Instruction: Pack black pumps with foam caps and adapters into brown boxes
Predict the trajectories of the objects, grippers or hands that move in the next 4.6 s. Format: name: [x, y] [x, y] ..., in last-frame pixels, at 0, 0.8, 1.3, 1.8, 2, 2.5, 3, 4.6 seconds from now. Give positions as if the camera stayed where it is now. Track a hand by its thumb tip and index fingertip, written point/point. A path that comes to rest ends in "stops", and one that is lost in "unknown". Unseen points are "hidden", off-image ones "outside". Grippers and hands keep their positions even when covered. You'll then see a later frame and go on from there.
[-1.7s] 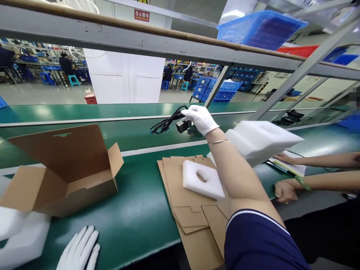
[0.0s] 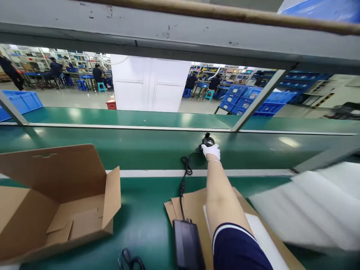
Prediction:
black pump: [208, 142] [216, 129] hidden hidden hidden hidden hidden hidden
white foam cap with round hole: [256, 236] [256, 236] [256, 236] [244, 247] [211, 223] hidden outside hidden
right hand: [201, 145]/[213, 146] [229, 136]/[211, 132] outside/[129, 269] [201, 229]/[226, 210] [180, 269]/[205, 224] outside outside outside

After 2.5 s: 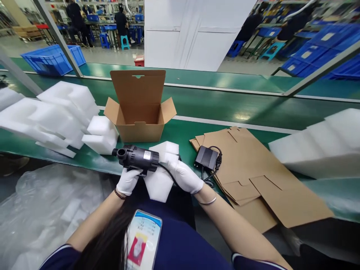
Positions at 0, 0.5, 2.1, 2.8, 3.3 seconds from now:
black pump: [138, 158] [139, 160] [130, 156] hidden hidden
white foam cap with round hole: [162, 171] [163, 166] [155, 163] [159, 148] [160, 147]
white foam cap with slot: [101, 135] [101, 135] [122, 154] [124, 149] [124, 149]
left hand: [142, 169]/[138, 158] [145, 172]/[139, 156] [110, 174]/[110, 152] [161, 171]/[163, 174] [161, 172]/[166, 173]
right hand: [167, 158]/[154, 154] [164, 155]/[164, 145] [150, 147]/[149, 145] [161, 192]/[165, 196] [146, 200]/[149, 198]

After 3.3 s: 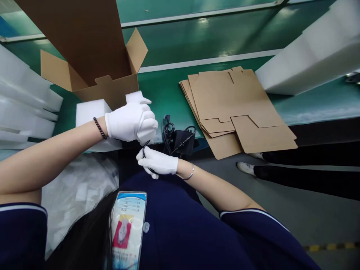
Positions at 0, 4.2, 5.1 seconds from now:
black pump: hidden [93, 62] [87, 76]
white foam cap with round hole: [137, 103] [113, 46] [102, 61]
white foam cap with slot: [94, 120] [13, 29] outside
left hand: [146, 133]/[152, 132] [64, 71]/[66, 77] [74, 92]/[74, 79]
right hand: [139, 164]/[142, 161] [88, 8]/[104, 26] [132, 76]/[135, 66]

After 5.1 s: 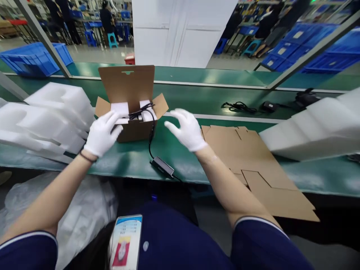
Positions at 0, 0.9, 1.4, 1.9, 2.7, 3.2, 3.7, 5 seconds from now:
black power adapter with cord: [163, 167] [169, 175] [152, 148] [143, 105] [147, 119] [159, 124] [164, 124] [156, 121]
left hand: [122, 127]/[123, 117] [164, 179]/[157, 157] [139, 152]/[148, 133] [154, 143]/[157, 122] [159, 144]/[157, 125] [157, 130]/[154, 133] [151, 127]/[155, 126] [153, 129]/[156, 117]
right hand: [165, 124]/[166, 116] [177, 188]/[170, 188] [156, 150]/[156, 139] [155, 109]/[153, 101] [152, 116]/[149, 115] [148, 122]/[145, 122] [167, 139]/[176, 143] [171, 98]/[158, 111]

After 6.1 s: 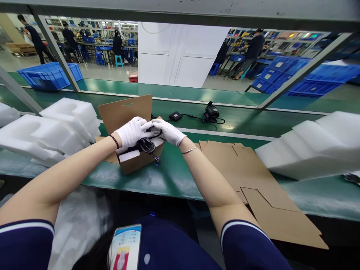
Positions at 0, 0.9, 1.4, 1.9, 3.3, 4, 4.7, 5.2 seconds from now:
black power adapter with cord: [147, 143] [141, 139] [138, 133] [138, 136] [133, 137] [134, 136] [135, 140] [136, 155]
brown cardboard box: [139, 149] [139, 149] [139, 149] [139, 149] [139, 149] [139, 149] [139, 149] [145, 158]
left hand: [143, 136]/[150, 136] [141, 135]/[141, 135] [138, 130]/[140, 129] [136, 130]/[135, 132] [129, 133]/[130, 129] [129, 134]/[130, 128] [127, 140]/[126, 134] [125, 151]/[127, 147]
right hand: [152, 128]/[149, 128] [140, 156]/[150, 162] [145, 136]/[142, 135] [143, 140]/[143, 138] [142, 141]/[141, 138] [142, 144]/[140, 136] [141, 147]/[135, 134] [137, 144]/[133, 141]

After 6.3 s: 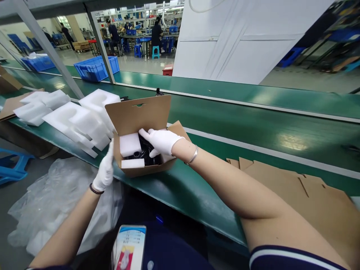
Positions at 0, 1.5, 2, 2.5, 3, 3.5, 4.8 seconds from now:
brown cardboard box: [146, 152] [165, 151] [158, 154] [153, 152] [153, 154] [155, 155] [161, 154]
left hand: [110, 161]/[112, 140] [150, 159]/[150, 141] [145, 149]/[132, 124] [145, 154]/[138, 142] [144, 159]/[138, 147] [146, 155]/[140, 146] [148, 156]/[143, 149]
right hand: [152, 156]/[144, 136] [183, 136]/[178, 134] [181, 162]/[183, 145] [180, 155]/[182, 142] [180, 158]/[181, 143] [183, 156]/[183, 143] [187, 157]/[187, 142]

